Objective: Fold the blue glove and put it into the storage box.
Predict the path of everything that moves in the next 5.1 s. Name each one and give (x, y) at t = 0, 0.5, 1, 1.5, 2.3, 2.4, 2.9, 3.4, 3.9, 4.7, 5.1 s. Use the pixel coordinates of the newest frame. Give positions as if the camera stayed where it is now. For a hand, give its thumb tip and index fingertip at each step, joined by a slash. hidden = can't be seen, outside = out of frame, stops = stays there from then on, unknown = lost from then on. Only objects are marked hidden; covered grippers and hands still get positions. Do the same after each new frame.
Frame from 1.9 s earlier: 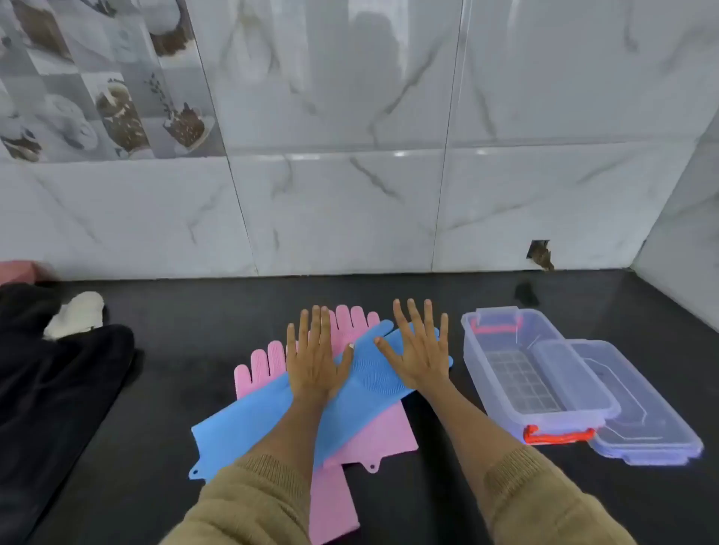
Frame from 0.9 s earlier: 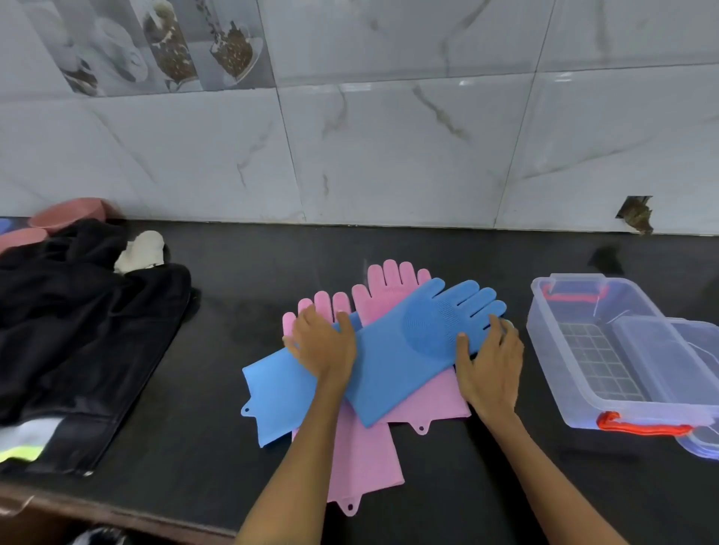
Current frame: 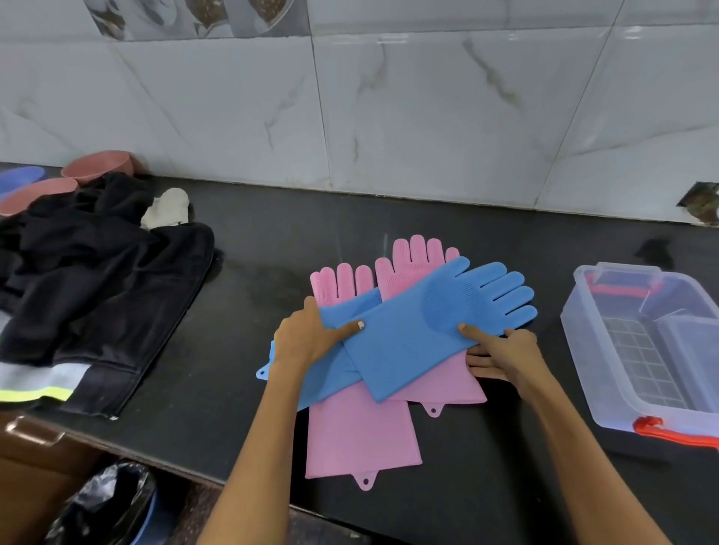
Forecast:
blue rubber glove: (430, 326) (411, 319) (327, 311) (261, 300) (291, 312) (326, 315) (495, 344) (555, 364) (517, 353) stops
blue rubber glove: (328, 362) (313, 367) (224, 354) (160, 359) (176, 341) stops
pink rubber glove: (440, 380) (423, 375) (330, 365) (268, 350) (259, 301) stops
pink rubber glove: (357, 418) (354, 418) (247, 404) (195, 402) (186, 403) stops
left hand: (360, 321)/(318, 316) (349, 318)/(317, 326) (262, 315)/(227, 315) (193, 321)/(147, 315) (247, 317)/(251, 324) (286, 329)/(287, 335) (447, 361)/(446, 371) (497, 380)/(497, 387) (398, 327)/(391, 340) (136, 389)/(122, 405) (106, 412)/(115, 418)
right hand: (457, 328)/(472, 329) (432, 320)/(471, 308) (345, 320)/(352, 300) (278, 306)/(286, 280) (332, 302)/(336, 305) (364, 301)/(369, 304) (515, 326)/(521, 334) (573, 347)/(580, 355) (493, 303)/(505, 306) (307, 299)/(308, 315) (300, 292)/(304, 302)

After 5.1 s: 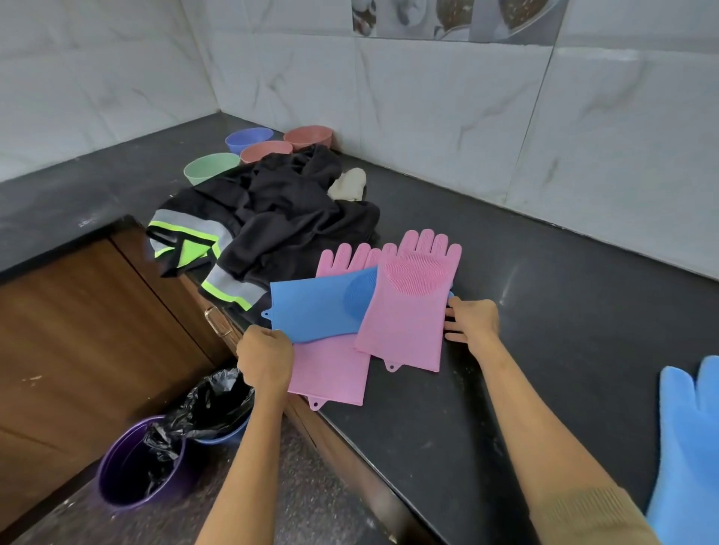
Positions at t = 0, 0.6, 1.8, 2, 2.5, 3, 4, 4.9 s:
blue rubber glove: (335, 303) (345, 313) (369, 335) (434, 352) (551, 405) (595, 423) (588, 425) (588, 425)
pink rubber glove: (410, 300) (396, 282) (407, 280) (425, 291) (505, 326) (549, 339) (525, 334) (377, 314)
left hand: (274, 334)/(276, 341) (293, 341)/(297, 346) (344, 365)/(345, 366) (421, 399)/(418, 396) (585, 511)/(566, 489) (571, 514)/(562, 505) (507, 321)/(502, 334) (331, 339)/(320, 330)
right hand: (446, 298)/(444, 308) (434, 262)/(427, 263) (460, 281)/(461, 289) (498, 287)/(500, 294) (601, 346)/(606, 350) (654, 362)/(650, 361) (554, 303)/(545, 303) (384, 312)/(382, 291)

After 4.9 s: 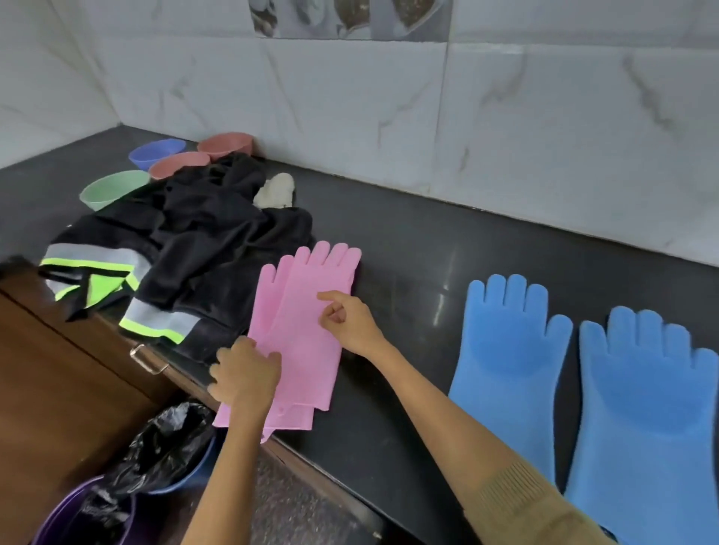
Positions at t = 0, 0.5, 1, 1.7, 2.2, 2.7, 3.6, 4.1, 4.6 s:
blue rubber glove: (643, 433) (643, 433) (643, 433) (636, 435) (641, 436) (617, 379) (503, 380) (504, 380) (509, 383)
blue rubber glove: (508, 376) (508, 376) (508, 376) (508, 376) (508, 376) (508, 376) (508, 387) (511, 389) (517, 394)
left hand: (271, 357)/(258, 350) (489, 344)/(481, 330) (604, 373)/(574, 376) (579, 373)/(566, 374) (602, 374)/(578, 375) (585, 302)/(598, 284) (464, 342)/(456, 341) (463, 342)/(454, 343) (467, 348)/(463, 349)
right hand: (323, 319)/(317, 297) (547, 340)/(542, 326) (708, 425)/(715, 417) (695, 416)/(696, 411) (679, 402)/(678, 391) (650, 335)/(638, 308) (545, 363)/(559, 362) (548, 367)/(557, 366) (560, 387)/(549, 379)

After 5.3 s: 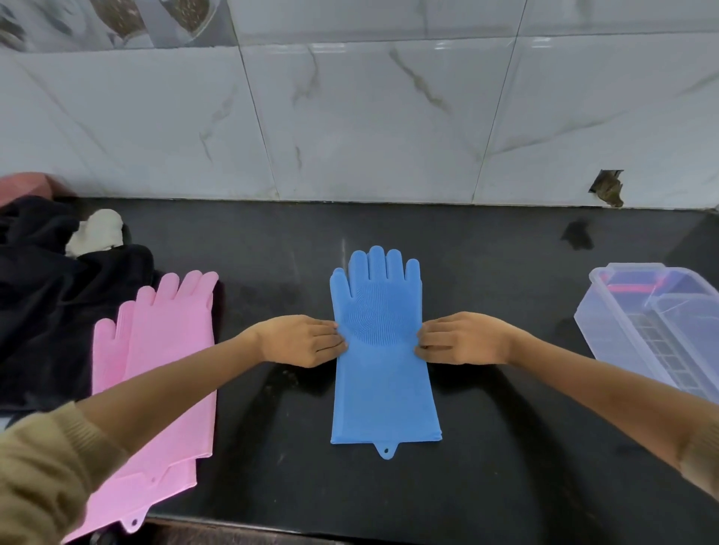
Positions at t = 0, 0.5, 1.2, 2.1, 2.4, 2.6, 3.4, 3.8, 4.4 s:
blue rubber glove: (382, 351) (382, 327) (375, 283) (376, 286) (376, 285) (374, 285) (376, 352) (418, 352) outside
blue rubber glove: (381, 355) (379, 328) (374, 281) (375, 285) (375, 285) (373, 285) (376, 355) (422, 354) outside
left hand: (312, 359)/(337, 352) (349, 346)/(335, 345) (333, 303)/(334, 316) (345, 308)/(334, 277) (336, 289)/(324, 276) (347, 285)/(333, 272) (345, 343)/(331, 317) (382, 345)/(369, 313) (661, 297)/(635, 244)
right hand: (443, 355)/(423, 354) (414, 335)/(411, 333) (419, 309)/(418, 307) (409, 288)/(434, 270) (412, 285)/(423, 267) (408, 279)/(416, 264) (400, 343)/(415, 317) (439, 347)/(451, 319) outside

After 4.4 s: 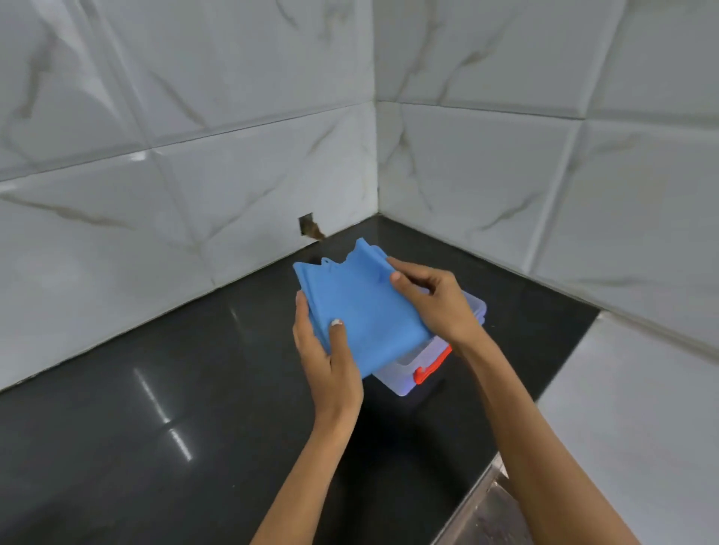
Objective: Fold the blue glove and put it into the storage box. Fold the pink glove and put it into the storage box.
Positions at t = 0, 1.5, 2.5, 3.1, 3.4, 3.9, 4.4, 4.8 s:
blue rubber glove: (359, 309) (358, 311) (364, 334) stops
blue rubber glove: (359, 312) (358, 314) (375, 330) stops
left hand: (337, 317)/(303, 288) (388, 323)/(366, 297) (200, 371)/(175, 342) outside outside outside outside outside
right hand: (391, 276)/(382, 262) (384, 336)/(364, 295) (244, 365)/(229, 340) outside outside outside outside outside

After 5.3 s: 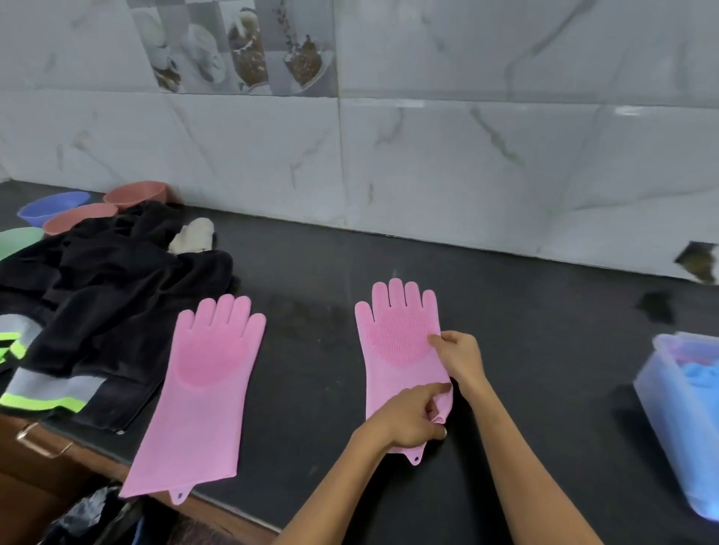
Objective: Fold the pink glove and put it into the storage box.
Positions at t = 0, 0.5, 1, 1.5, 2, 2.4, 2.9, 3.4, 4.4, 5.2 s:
pink rubber glove: (403, 362) (495, 388) (510, 401) (501, 399) (501, 399) (501, 399) (501, 399) (501, 399) (501, 399) (523, 413)
pink rubber glove: (202, 393) (202, 393) (202, 393) (202, 393) (202, 393) (165, 400) (251, 376) (362, 359) (398, 371) (397, 370)
left hand: (443, 427)/(449, 379) (533, 478)/(546, 425) (550, 524)/(560, 444) (432, 380)/(428, 369) (213, 400)/(205, 387) (193, 412)/(199, 416) (285, 377)/(283, 389) (393, 364)/(394, 381) (450, 368)/(443, 374) (507, 368)/(497, 357)
right hand: (432, 339)/(435, 350) (535, 366)/(532, 367) (554, 374)/(558, 382) (473, 344)/(470, 350) (288, 350)/(290, 357) (238, 355)/(244, 368) (307, 331)/(311, 342) (414, 332)/(416, 342) (472, 339)/(470, 351) (550, 375)/(562, 368)

